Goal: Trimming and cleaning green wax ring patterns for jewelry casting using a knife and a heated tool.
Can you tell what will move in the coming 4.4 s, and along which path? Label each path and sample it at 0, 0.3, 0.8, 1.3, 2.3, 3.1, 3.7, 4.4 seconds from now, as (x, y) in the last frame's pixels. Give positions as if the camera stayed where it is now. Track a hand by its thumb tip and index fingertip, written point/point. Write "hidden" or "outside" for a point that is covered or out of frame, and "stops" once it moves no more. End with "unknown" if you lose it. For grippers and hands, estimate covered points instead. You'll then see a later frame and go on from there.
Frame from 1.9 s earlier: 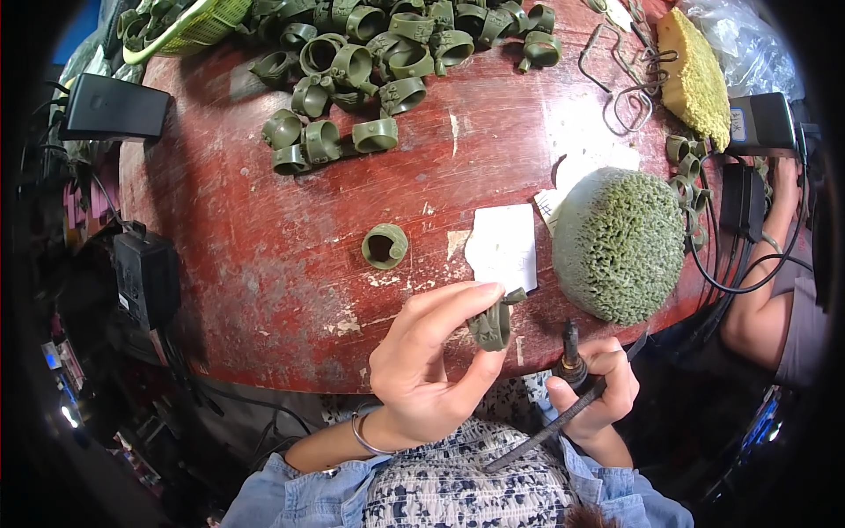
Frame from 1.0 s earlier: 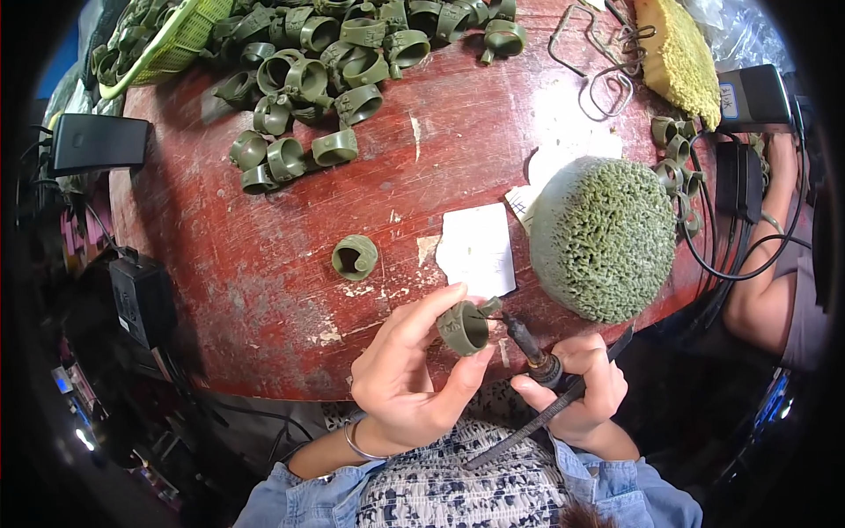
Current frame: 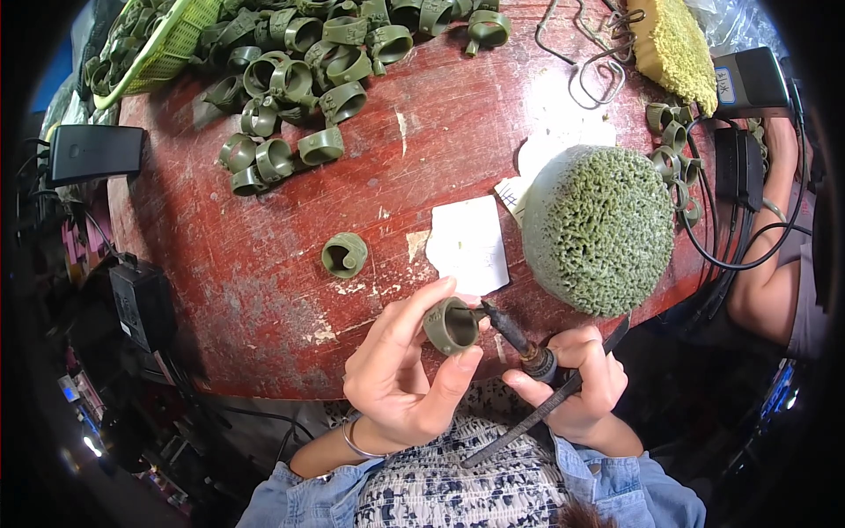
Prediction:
soldering iron: (526, 348) (525, 348) (649, 281) (647, 103) (652, 130) stops
flat metal knife: (548, 405) (548, 404) (611, 389) (642, 214) outside (461, 402) (533, 333) (530, 336)
green wax ring: (452, 326) (450, 325) (445, 315) (379, 332) (260, 400) (193, 305) (229, 268) (226, 260)
green wax ring: (343, 255) (343, 255) (343, 255) (343, 255) (411, 346) (360, 242) (388, 253) (368, 248)
left hand: (470, 342)/(440, 278) (469, 342)/(438, 276) (456, 338)/(435, 271) (389, 340)/(388, 273) (397, 468)/(331, 296) (323, 255)/(163, 195) (364, 316)/(308, 143) (375, 307)/(296, 127)
right hand: (495, 379)/(558, 364) (495, 377)/(557, 364) (601, 308)/(655, 294) (655, 140)/(674, 120) (401, 424)/(423, 366) (294, 297)/(294, 115) (411, 218)/(409, 255) (375, 214)/(368, 238)

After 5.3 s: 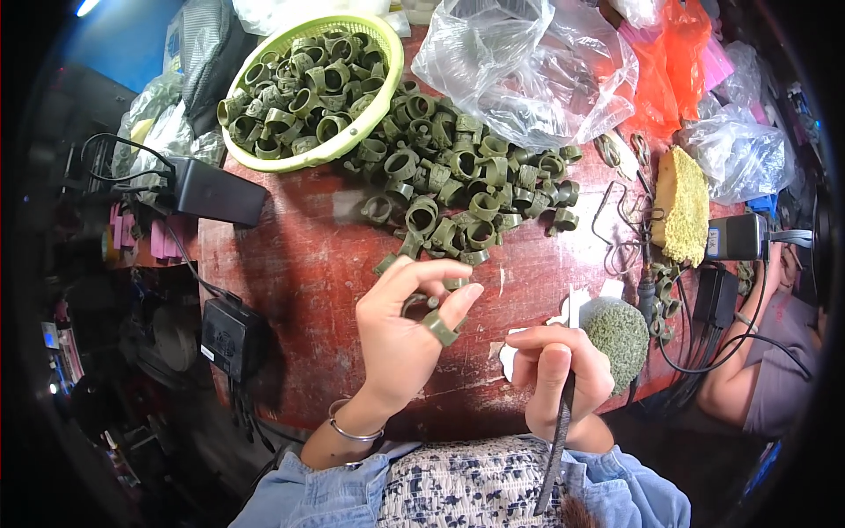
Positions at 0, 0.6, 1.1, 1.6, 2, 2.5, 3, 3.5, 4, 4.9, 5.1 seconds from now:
flat metal knife: (565, 403) (576, 397) (563, 391) (567, 390) (599, 420) (591, 395) (582, 393) (586, 396) (565, 382) (573, 381) (573, 381)
green wax ring: (417, 306) (424, 314) (430, 338) (428, 346) (429, 342) (428, 347) (420, 341) (418, 339) (426, 358) stops
green wax ring: (440, 327) (441, 337) (450, 369) (431, 382) (432, 376) (439, 374) (429, 370) (427, 369) (443, 393) (449, 392) (449, 390)
green wax ring: (456, 280) (473, 277) (483, 342) (490, 343) (487, 321) (493, 320) (485, 320) (480, 322) (500, 341) (509, 345) (516, 343)
left hand: (471, 296)/(461, 273) (488, 306)/(477, 286) (494, 337)/(471, 282) (500, 372)/(491, 299) (492, 342)/(487, 282) (497, 344)/(499, 283) (486, 333)/(494, 292) (488, 341)/(488, 298) (508, 375)/(491, 296) (521, 380)/(490, 298) (524, 380)/(490, 302)
right hand: (545, 339)/(519, 330) (558, 330)/(535, 318) (503, 346)/(520, 304) (503, 367)/(526, 332) (622, 429)/(531, 325) (513, 381)/(535, 355) (497, 378)/(522, 355) (503, 380)/(523, 354) (502, 352)/(509, 323) (514, 352)/(514, 332) (522, 343)/(529, 321)

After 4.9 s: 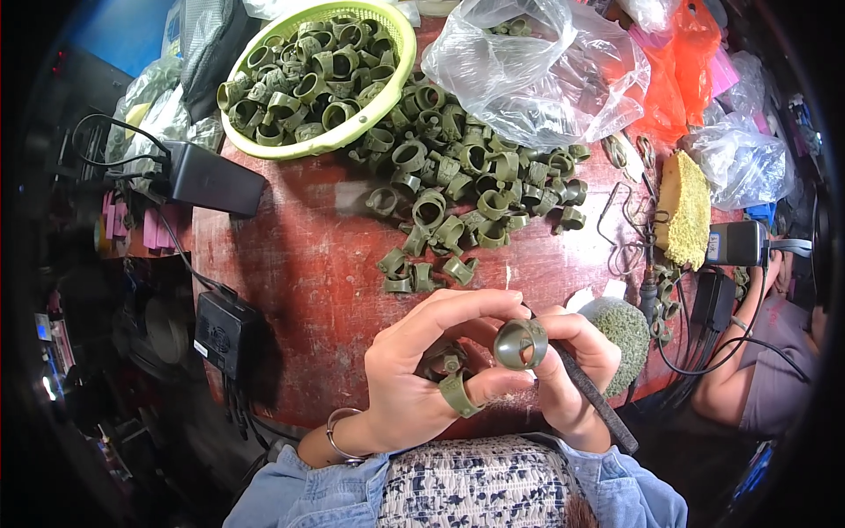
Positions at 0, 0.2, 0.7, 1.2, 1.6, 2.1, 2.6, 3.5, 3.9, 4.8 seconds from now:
flat metal knife: (582, 381) (583, 381) (584, 384) (575, 386) (592, 385) (589, 384) (639, 372) (621, 378) (621, 383) (611, 404)
green wax ring: (444, 362) (444, 360) (451, 361) (459, 359) (402, 326) (421, 335) (436, 342) (430, 350) (434, 352) (447, 355)
green wax ring: (459, 393) (460, 390) (470, 387) (475, 387) (363, 347) (459, 311) (494, 351) (482, 366) (477, 365) (488, 369)
green wax ring: (520, 345) (527, 343) (528, 334) (519, 334) (414, 288) (436, 313) (454, 332) (450, 339) (451, 343) (463, 348)
green wax ring: (459, 269) (459, 269) (459, 269) (459, 269) (459, 269) (460, 272) (515, 318) (508, 331) (510, 334) (520, 339)
left hand: (533, 381)/(504, 298) (538, 381)/(504, 301) (525, 364)/(509, 331) (523, 363)/(522, 329) (424, 288)/(423, 252) (473, 291)/(455, 263) (512, 338)/(502, 287) (512, 351)/(503, 305) (508, 356)/(515, 298) (522, 360)/(528, 312)
right hand: (524, 352)/(524, 332) (532, 343)/(540, 321) (535, 345)/(567, 322) (536, 347)/(560, 330) (559, 347)/(563, 326) (552, 341)/(553, 321) (602, 346)/(590, 309) (547, 368)/(551, 346) (567, 373)/(565, 347) (561, 374)/(552, 358)

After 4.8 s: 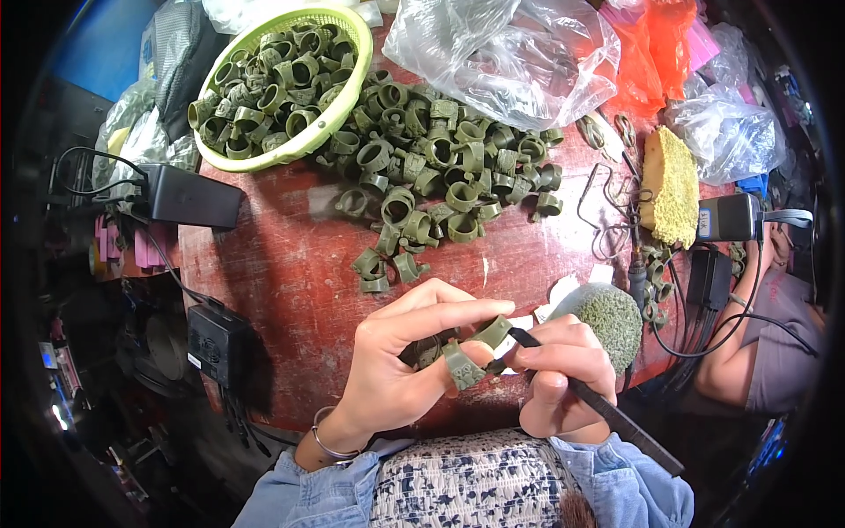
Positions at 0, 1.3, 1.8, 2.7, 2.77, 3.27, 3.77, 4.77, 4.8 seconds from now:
flat metal knife: (594, 399) (612, 397) (547, 374) (570, 375) (573, 376) (566, 371) (571, 379) (616, 350) (617, 350)
green wax ring: (419, 354) (415, 369) (404, 373) (417, 366) (420, 367) (400, 337) (396, 339) stops
green wax ring: (462, 366) (470, 390) (469, 388) (471, 369) (475, 369) (443, 343) (351, 329) (419, 374) (419, 374)
green wax ring: (434, 346) (438, 360) (427, 363) (434, 358) (437, 360) hidden hidden (405, 333) (407, 333)
green wax ring: (492, 334) (495, 354) (490, 345) (513, 335) (516, 337) (464, 303) (350, 286) hidden hidden
green wax ring: (408, 268) (408, 268) (408, 268) (408, 268) (408, 268) hidden hidden (464, 317) (464, 317)
left hand: (497, 356)/(501, 305) (508, 381)/(487, 298) (498, 381)/(456, 336) (490, 358)/(488, 329) (493, 360)/(493, 330) (472, 333)/(465, 307) (379, 292)/(383, 249) (472, 350)/(466, 291) (473, 350)/(466, 290)
right hand: (538, 369)/(528, 353) (540, 389)/(534, 354) (497, 351)/(504, 318) (527, 330)/(554, 315) (527, 332)/(553, 320) (537, 325)/(548, 307) (527, 336)/(532, 318) (563, 331)/(543, 309) (562, 335)/(544, 311)

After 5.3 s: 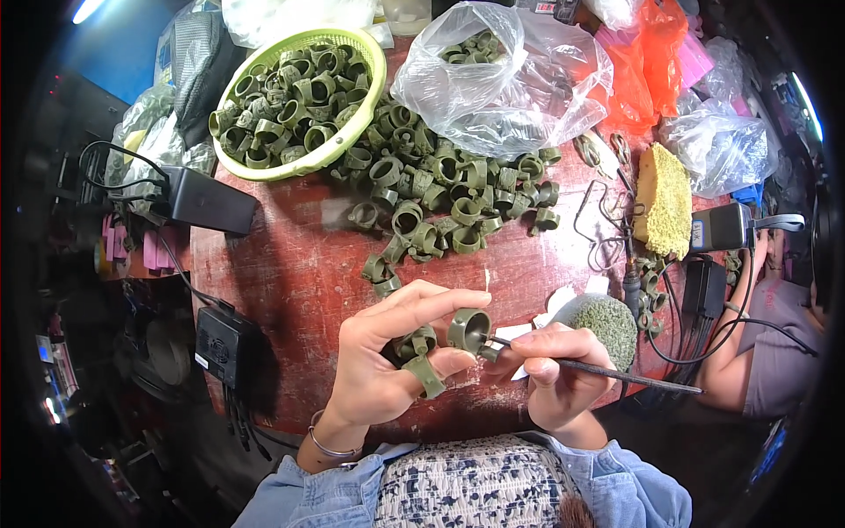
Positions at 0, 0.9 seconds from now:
flat metal knife: (594, 370) (581, 411)
green wax ring: (400, 350) (417, 362)
green wax ring: (420, 342) (437, 355)
green wax ring: (469, 330) (480, 345)
left hand: (489, 367)/(473, 297) (481, 372)/(500, 312)
right hand: (522, 355)/(519, 342) (509, 382)/(510, 369)

